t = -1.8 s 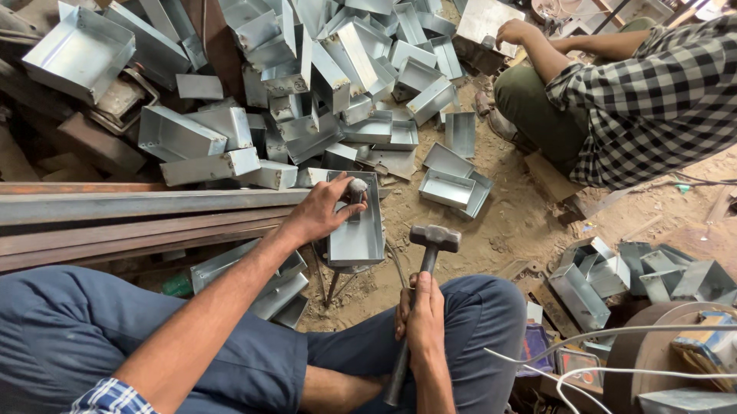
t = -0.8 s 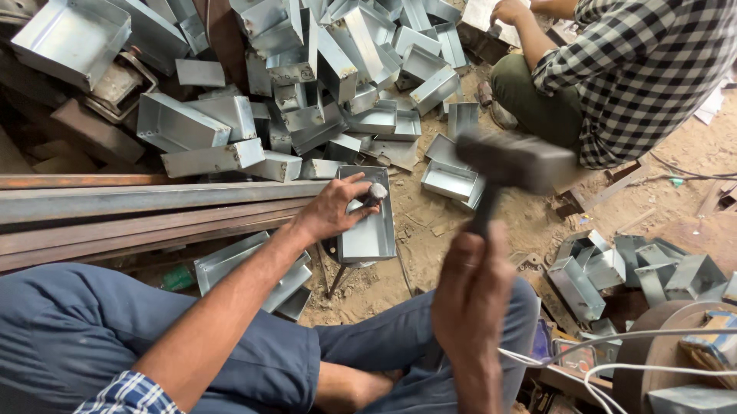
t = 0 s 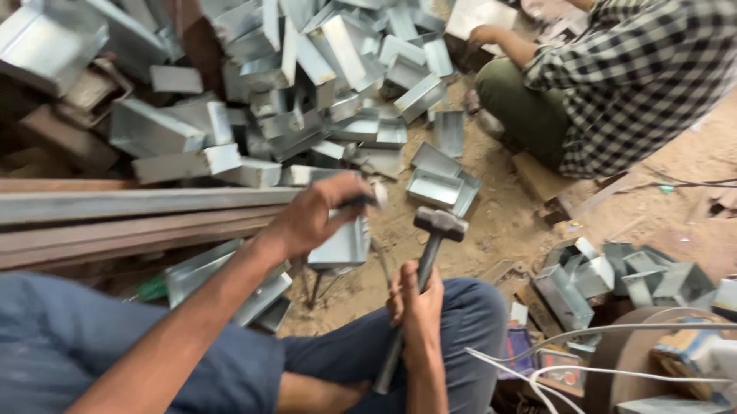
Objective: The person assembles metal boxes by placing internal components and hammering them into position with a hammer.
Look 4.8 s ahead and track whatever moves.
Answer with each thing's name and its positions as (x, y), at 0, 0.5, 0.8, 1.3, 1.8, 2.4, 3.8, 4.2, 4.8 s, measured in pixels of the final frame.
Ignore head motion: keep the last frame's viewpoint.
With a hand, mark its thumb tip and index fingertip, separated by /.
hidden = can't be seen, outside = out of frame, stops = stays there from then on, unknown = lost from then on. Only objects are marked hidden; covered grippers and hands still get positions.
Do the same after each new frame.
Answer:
steel chisel: (359, 201) (390, 250) (380, 248) (375, 245) (380, 249) (382, 252) (384, 247) (384, 250) (376, 237)
galvanized metal box with a punched tab: (341, 236) (341, 236) (326, 207) (313, 211) (299, 215) (298, 212) (333, 226) (332, 226) (328, 220)
left hand: (365, 214)/(368, 204) (399, 259)/(402, 223) (360, 243)/(341, 220) (287, 194)/(306, 204) (292, 217)/(309, 205) (290, 208)/(295, 203) (315, 209)/(304, 191) (320, 252)/(305, 212) (371, 238)/(376, 234)

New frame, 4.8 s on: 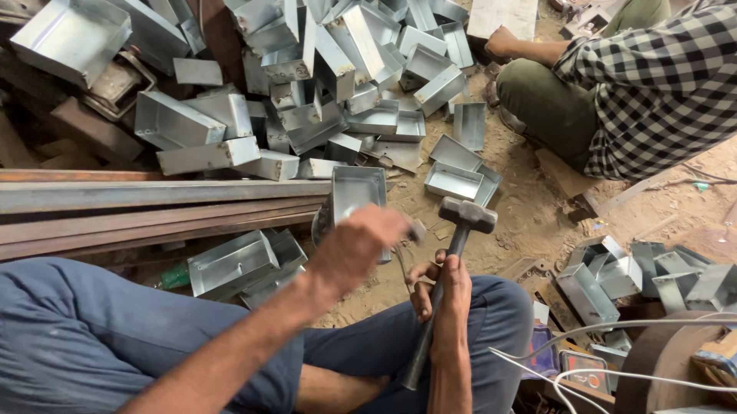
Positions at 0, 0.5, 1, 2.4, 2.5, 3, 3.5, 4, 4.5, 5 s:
small sledge hammer: (450, 262) (447, 266) (441, 267) (455, 264) (456, 262) (470, 272) (464, 270) (458, 270) (451, 264) (412, 267)
steel chisel: (403, 229) (356, 189) (366, 196) (392, 221) (413, 256) (445, 238) (441, 235) (431, 238) (418, 238) (379, 249)
galvanized metal box with a punched tab: (359, 201) (359, 201) (359, 201) (359, 201) (359, 201) (360, 212) (353, 223) (356, 245) (319, 240) (318, 224)
left hand: (398, 230)/(403, 226) (366, 207)/(366, 196) (372, 215)/(375, 200) (392, 233)/(405, 226) (396, 243)/(404, 248) (385, 188)/(368, 180) (328, 230)/(340, 212) (348, 245)/(352, 227) (320, 239)/(328, 237) (307, 229)/(314, 213)
right hand: (447, 258)/(433, 263) (452, 258)/(431, 262) (445, 259)/(426, 265) (457, 255)/(439, 261) (460, 256)/(440, 259) (460, 256)/(456, 263) (460, 251)/(454, 259) (447, 251)/(443, 258) (439, 250)/(436, 257) (397, 254)/(396, 269)

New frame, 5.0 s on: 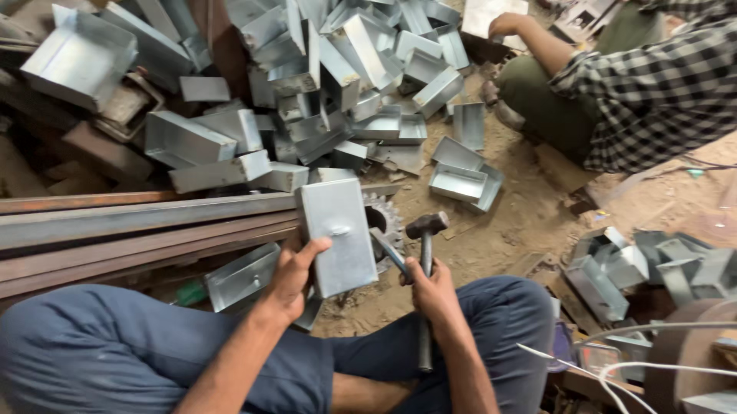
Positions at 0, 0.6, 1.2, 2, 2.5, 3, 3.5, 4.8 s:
small sledge hammer: (426, 270) (426, 274) (428, 274) (428, 273) (431, 271) (437, 271) (435, 272) (487, 275)
steel chisel: (393, 254) (392, 254) (392, 253) (391, 253) (396, 250) (398, 252) (398, 252) (450, 241)
galvanized metal box with a punched tab: (337, 236) (334, 238) (335, 237) (323, 231) (328, 226) (322, 225) (321, 226) (374, 211)
left hand: (327, 241)/(329, 225) (320, 234)/(330, 224) (329, 241)/(328, 225) (285, 219)/(308, 213) (299, 219)/(315, 211) (318, 227)/(317, 208) (298, 221)/(308, 213) (369, 239)/(376, 237)
right hand: (411, 259)/(410, 272) (403, 259)/(409, 278) (405, 260)/(410, 277) (404, 261)/(409, 277) (407, 260)/(412, 276) (416, 260)/(417, 268) (416, 258)/(417, 270) (471, 259)/(477, 263)

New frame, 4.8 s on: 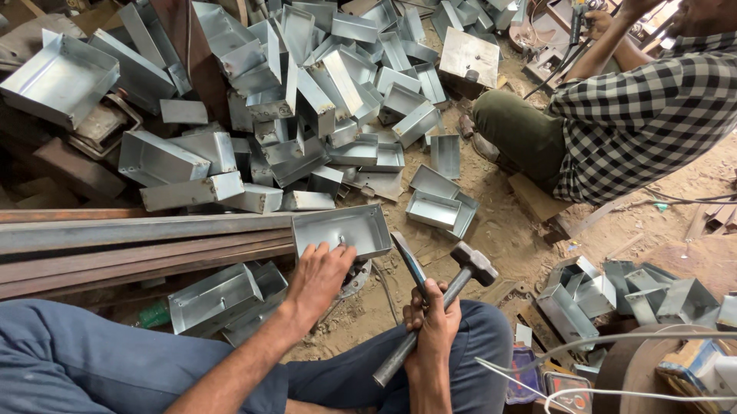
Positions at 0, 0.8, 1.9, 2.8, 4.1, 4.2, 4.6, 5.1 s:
small sledge hammer: (447, 299) (417, 297) (429, 297) (395, 247) (378, 248) (378, 252) (411, 290) (420, 291)
steel chisel: (411, 265) (387, 290) (339, 227) (346, 230) (347, 231) (345, 234) (345, 229) (340, 215)
left hand: (335, 261)/(342, 260) (367, 290)/(384, 274) (349, 243)/(342, 233) (356, 247)/(348, 228) (359, 246)/(352, 228) (358, 245)/(353, 227) (351, 244)/(345, 234) (347, 232)/(337, 231)
right hand: (431, 282)/(438, 287) (393, 292)/(406, 290) (428, 284)/(418, 301) (379, 266)/(385, 276) (368, 264)/(379, 265) (366, 270)/(375, 271) (404, 287)/(394, 300) (408, 283)/(402, 301)

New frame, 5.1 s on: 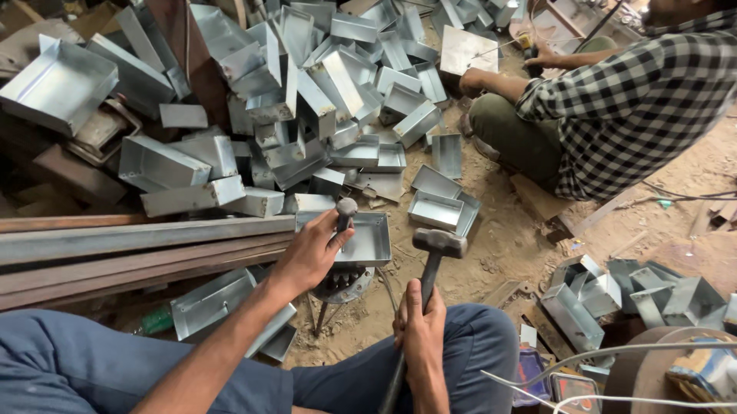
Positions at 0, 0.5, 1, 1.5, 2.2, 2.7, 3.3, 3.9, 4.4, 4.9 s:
small sledge hammer: (425, 290) (408, 288) (399, 290) (465, 298) (434, 296) (420, 295) (422, 293) (436, 293) (432, 279) (421, 295)
steel chisel: (344, 215) (321, 303) (360, 312) (412, 300) (390, 307) (380, 308) (383, 303) (388, 306) (384, 304) (376, 316)
galvanized metal box with a punched tab: (349, 239) (349, 239) (349, 239) (345, 236) (260, 239) (250, 234) (246, 228) (294, 353) stops
galvanized metal box: (162, 164) (162, 164) (162, 164) (162, 164) (162, 164) (162, 164) (162, 164) (162, 164) (136, 165) (151, 160)
left hand: (352, 231)/(341, 231) (326, 313)/(319, 317) (338, 316)/(345, 308) (349, 277)/(350, 261) (267, 237)/(265, 225) (250, 234)/(253, 228) (239, 218)/(244, 209) (231, 304)/(243, 256) (168, 154)/(128, 150) (186, 160)/(178, 153)
right hand: (414, 282)/(407, 300) (376, 294)/(392, 293) (366, 299)/(382, 296) (427, 291)/(448, 291) (401, 294)/(421, 289) (388, 295)/(408, 291) (390, 291)/(409, 289) (404, 295)/(422, 287) (400, 292)/(415, 284) (392, 303)/(409, 296)

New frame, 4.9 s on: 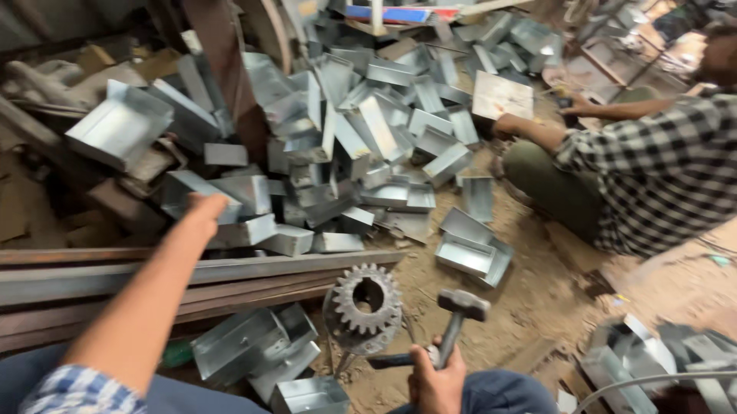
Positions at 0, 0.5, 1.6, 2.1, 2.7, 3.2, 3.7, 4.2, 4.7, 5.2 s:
small sledge hammer: (448, 340) (454, 343) (496, 362) (490, 358) (480, 352) (481, 352) (483, 352) (475, 351) (458, 340) (459, 339)
steel chisel: (401, 360) (407, 343) (446, 347) (437, 348) (426, 350) (427, 350) (430, 346) (424, 346) (414, 361) (364, 259)
galvanized metal box: (198, 198) (284, 183) (315, 245) (351, 275) (373, 296) (364, 287) (359, 286) (362, 285) (372, 290) (372, 290)
left hand: (228, 198)/(221, 192) (291, 232)/(278, 204) (291, 252)/(338, 247) (370, 293)/(327, 260) (349, 300)/(331, 267) (338, 294)/(338, 269) (335, 294)/(332, 269) (340, 294)/(337, 269) (400, 382)/(413, 349) (374, 284)/(372, 263)
right hand: (417, 348)/(436, 340) (427, 335)/(439, 333) (471, 345)/(487, 344) (461, 345)/(477, 343) (448, 345)/(466, 341) (450, 343)/(465, 338) (451, 342)/(469, 340) (446, 339)/(462, 338) (421, 347)/(442, 340) (422, 348)/(442, 335)

